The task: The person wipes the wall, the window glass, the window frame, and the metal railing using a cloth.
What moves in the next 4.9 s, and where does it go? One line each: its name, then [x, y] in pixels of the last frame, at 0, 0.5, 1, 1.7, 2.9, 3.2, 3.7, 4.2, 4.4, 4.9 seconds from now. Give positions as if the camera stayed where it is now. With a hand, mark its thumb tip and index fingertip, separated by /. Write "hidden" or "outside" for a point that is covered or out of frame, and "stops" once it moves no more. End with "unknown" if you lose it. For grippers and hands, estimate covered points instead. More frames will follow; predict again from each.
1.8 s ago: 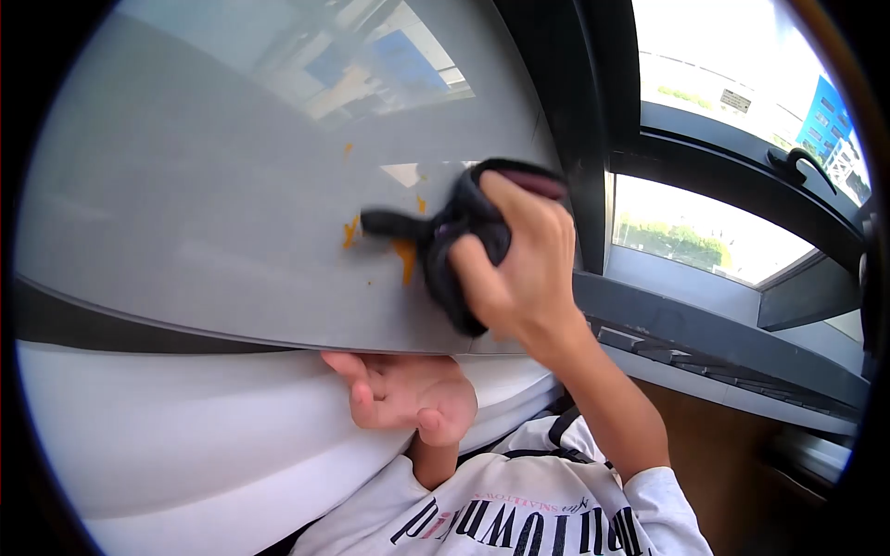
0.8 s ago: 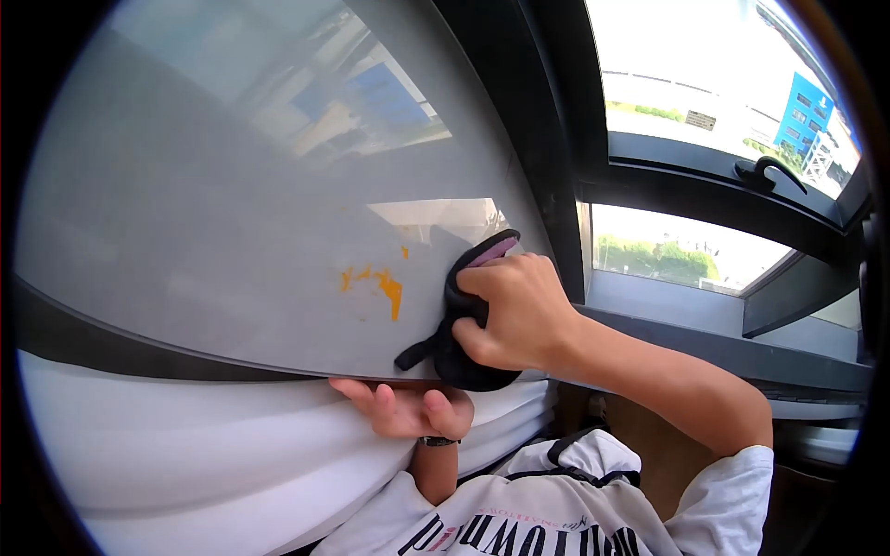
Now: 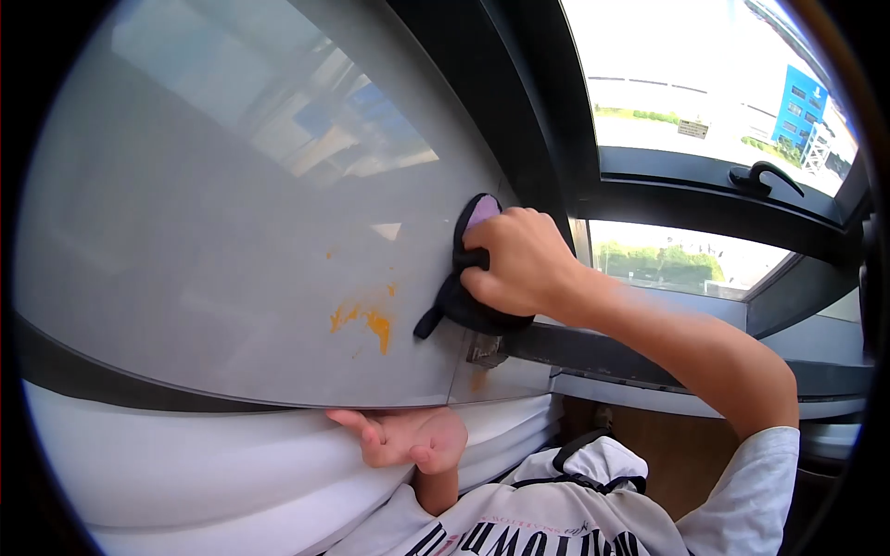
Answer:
black and purple cloth: [476, 271] [469, 298] [427, 181] [411, 87] [343, 13] outside [360, 23] [445, 122] [286, 35] [456, 205]
left hand: [411, 453]/[351, 431] [411, 449]/[363, 418] [424, 449]/[369, 424] [424, 432]/[385, 408] [439, 410]/[409, 386] [443, 408]/[415, 384] [441, 409]/[418, 388] [443, 423]/[438, 411] [432, 401]/[419, 390] [437, 404]/[411, 394]
right hand: [477, 289]/[482, 276] [476, 291]/[488, 275] [443, 169]/[462, 169] [376, 82]/[399, 83] [344, 43]/outside [346, 26]/outside outside [424, 50]/[434, 53] outside/[321, 4] [424, 173]/[455, 186]

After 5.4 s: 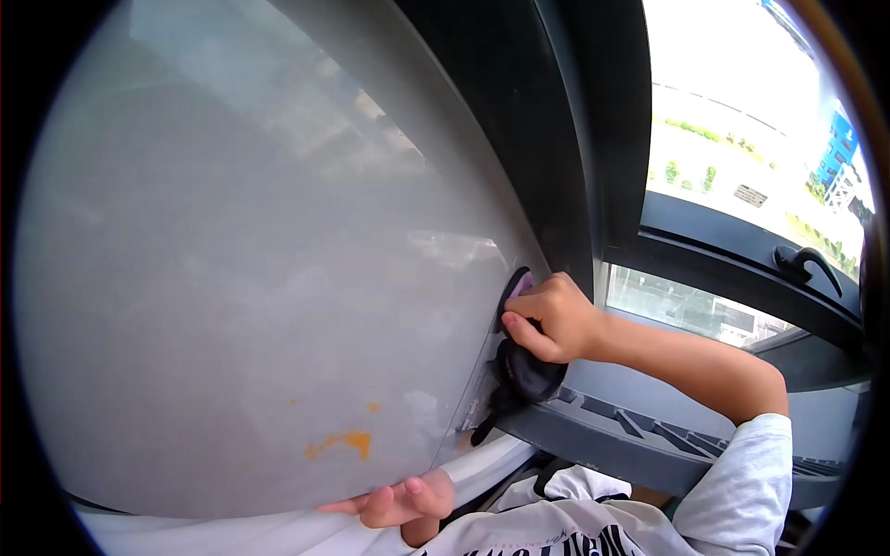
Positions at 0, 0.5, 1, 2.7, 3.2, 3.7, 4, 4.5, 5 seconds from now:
black and purple cloth: [520, 347] [531, 360] [529, 330] [546, 292] [671, 370] [782, 454] [790, 467] [779, 470] [770, 480]
right hand: [506, 323]/[521, 327] [522, 354]/[531, 358] [520, 322]/[524, 324] [551, 246]/[557, 254] unknown

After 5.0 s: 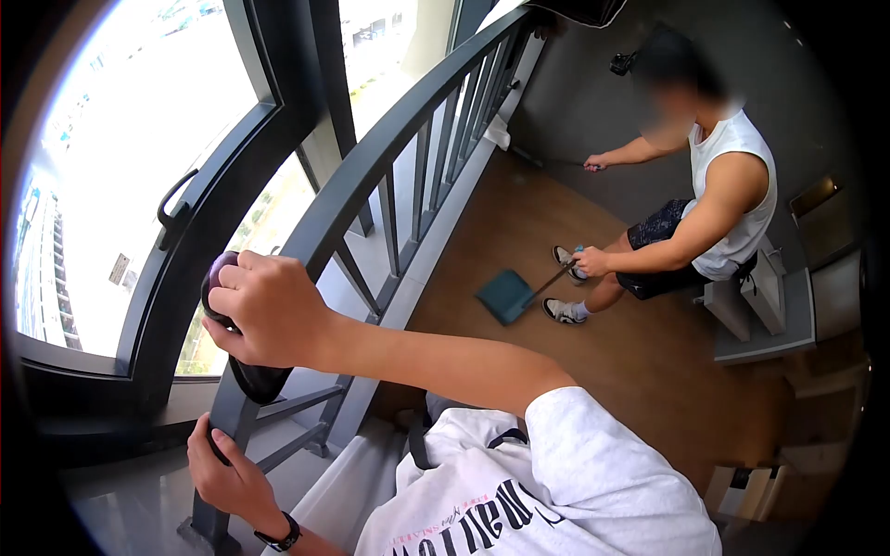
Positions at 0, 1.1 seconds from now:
black and purple cloth: [239, 331] [224, 300]
right hand: [212, 321]/[227, 310] [235, 341]/[245, 320]

